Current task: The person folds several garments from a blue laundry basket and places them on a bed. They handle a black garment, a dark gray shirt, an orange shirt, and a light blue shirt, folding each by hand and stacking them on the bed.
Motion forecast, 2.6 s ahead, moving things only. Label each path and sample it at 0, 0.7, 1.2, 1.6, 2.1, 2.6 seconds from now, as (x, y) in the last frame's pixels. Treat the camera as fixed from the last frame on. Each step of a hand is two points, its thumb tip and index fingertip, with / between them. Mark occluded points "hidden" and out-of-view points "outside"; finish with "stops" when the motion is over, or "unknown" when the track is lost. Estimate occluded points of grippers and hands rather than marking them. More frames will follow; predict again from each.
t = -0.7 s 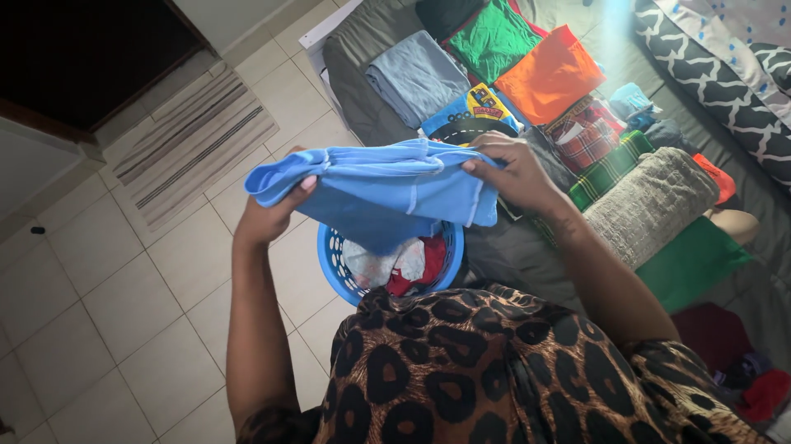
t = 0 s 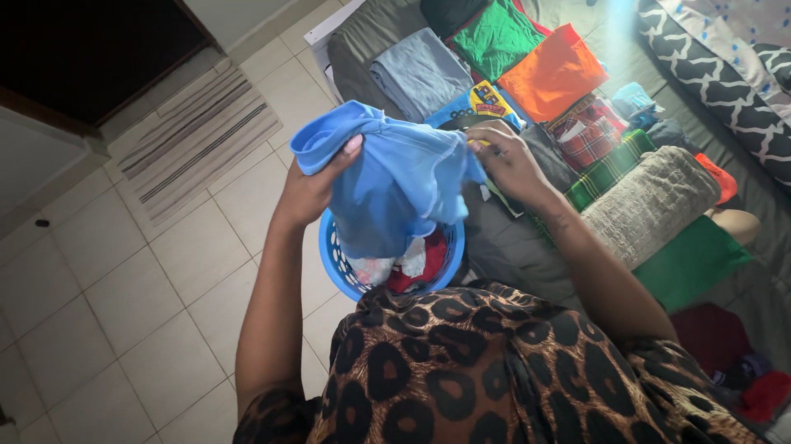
light blue shirt: (383, 176) (372, 197) (375, 190) (397, 223) (397, 231) (405, 205)
left hand: (362, 143)/(359, 120) (327, 163)/(331, 141) (335, 169)/(336, 148) (396, 214)/(405, 201) (383, 207)/(391, 200) (359, 187)/(371, 180)
right hand: (472, 143)/(463, 139) (441, 184)/(437, 180) (515, 146)/(532, 136) (419, 254)/(428, 210) (425, 245)/(443, 222) (473, 196)/(473, 206)

